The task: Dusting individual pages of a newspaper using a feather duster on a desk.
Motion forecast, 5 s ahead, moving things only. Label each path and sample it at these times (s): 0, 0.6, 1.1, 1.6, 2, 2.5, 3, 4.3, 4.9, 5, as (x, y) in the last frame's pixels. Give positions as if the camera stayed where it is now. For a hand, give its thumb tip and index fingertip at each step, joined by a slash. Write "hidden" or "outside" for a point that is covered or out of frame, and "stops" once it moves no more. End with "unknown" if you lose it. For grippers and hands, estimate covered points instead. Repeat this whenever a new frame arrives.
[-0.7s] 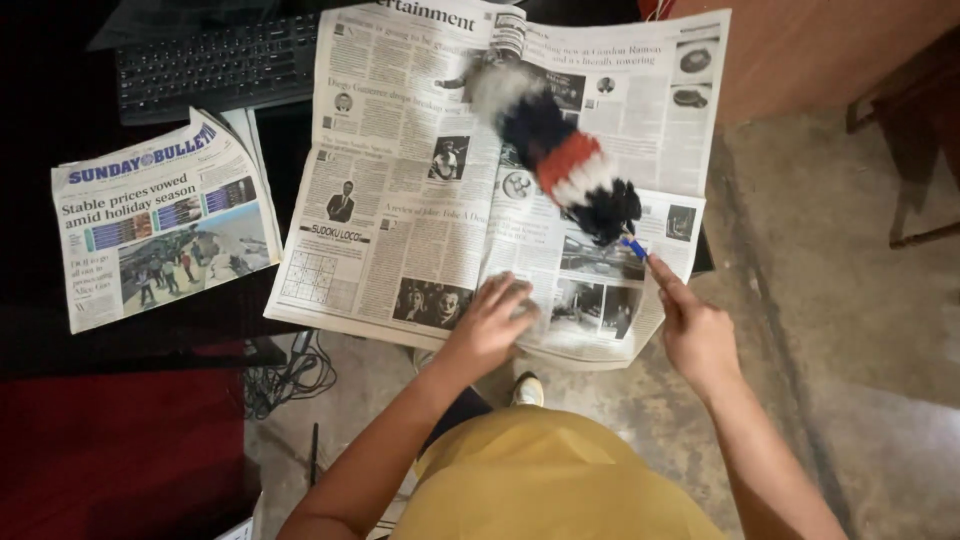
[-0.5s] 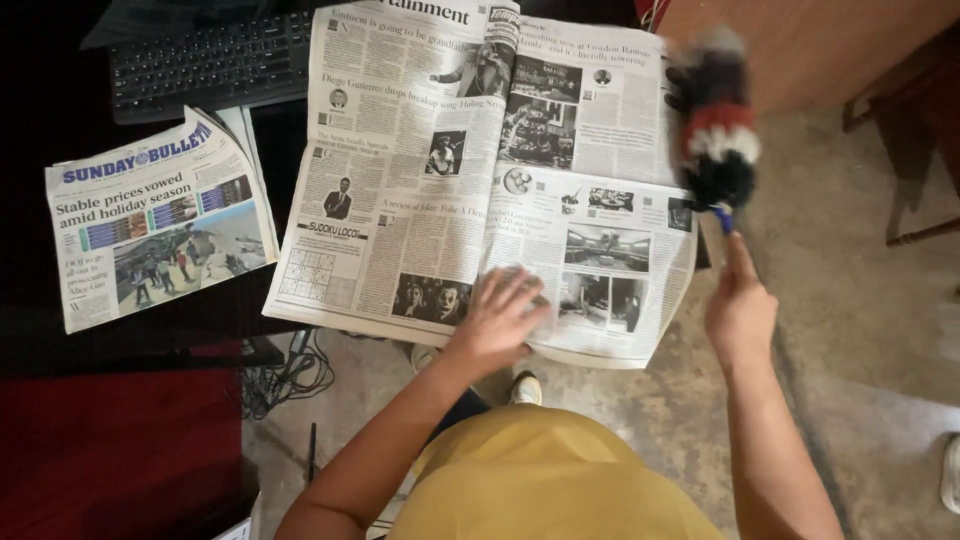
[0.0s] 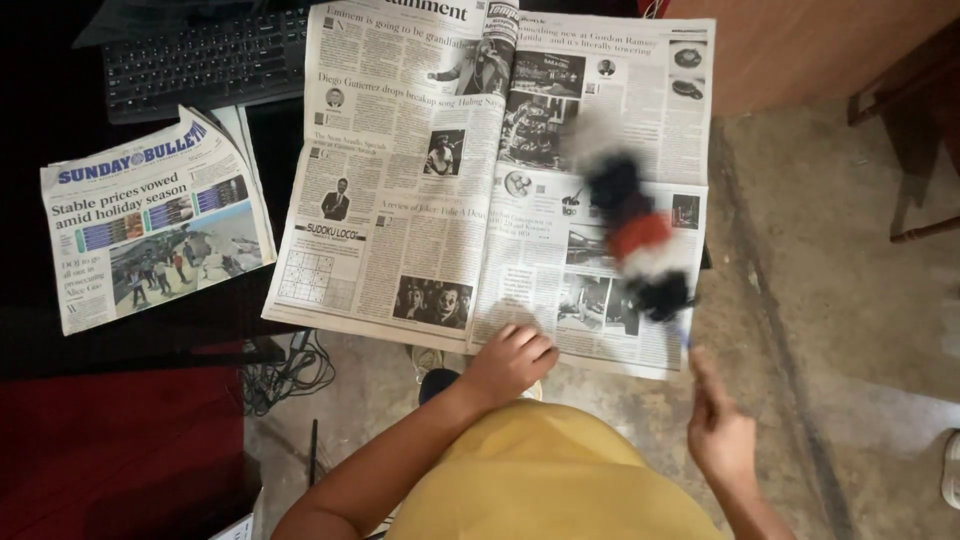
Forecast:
black, red and white feather duster: (641, 240) (896, 161) (665, 160) (582, 184) (566, 176) (564, 165) (578, 190) (618, 62) (764, 69) (798, 68)
Manila Bulletin newspaper with Lifestyle section and car ad: (492, 186) (487, 179) (398, 177) (404, 179) (440, 181) (458, 183) (525, 175) (526, 201) (523, 198) (550, 172)
left hand: (547, 359)/(553, 349) (519, 299)/(521, 299) (364, 327)/(369, 324) (390, 345)/(386, 354) (487, 362)/(457, 341) (423, 349)/(386, 331) (436, 332)/(421, 316) (445, 352)/(416, 321) (493, 290)/(479, 214) (473, 188)/(464, 132)
right hand: (699, 394)/(699, 355) (830, 361)/(859, 321) (684, 342)/(693, 303) (620, 342)/(612, 345) (575, 344)/(597, 339) (582, 337)/(607, 321) (681, 344)/(681, 334) (674, 176)/(686, 184) (791, 234)/(775, 237) (798, 245)/(779, 252)

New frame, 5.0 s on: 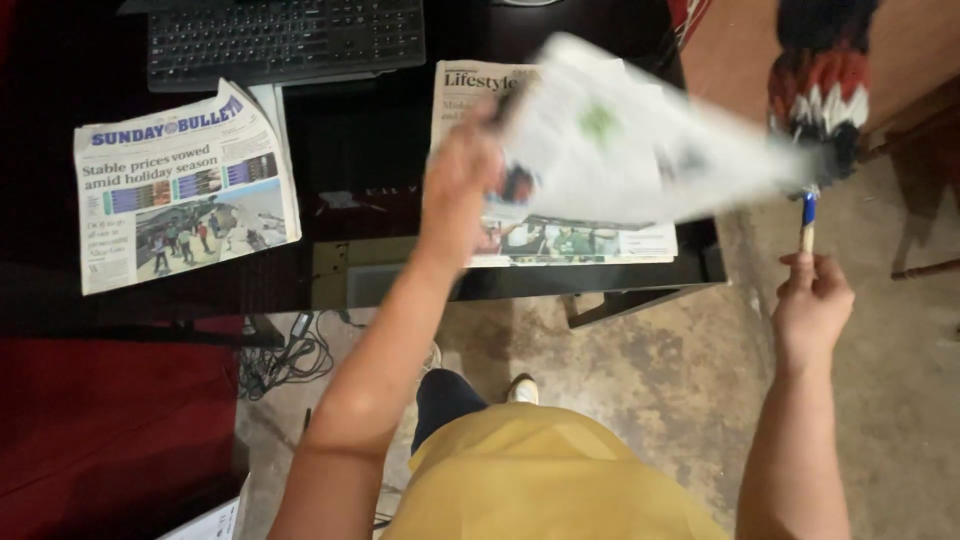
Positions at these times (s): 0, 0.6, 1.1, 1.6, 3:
black, red and white feather duster: (819, 87) (504, 193) (485, 202) (784, 109) (493, 211)
Manila Bulletin newspaper with Lifestyle section and car ad: (578, 153) (538, 155) (535, 154) (559, 83) (507, 173)
left hand: (503, 160)/(498, 108) (457, 208)/(421, 190) (440, 196)/(429, 183) (454, 163)/(464, 137) (420, 218)/(387, 198)
right hand: (805, 258)/(785, 264) (601, 303)/(612, 314) (592, 297)/(600, 304) (777, 276)/(761, 284) (603, 304)/(614, 309)

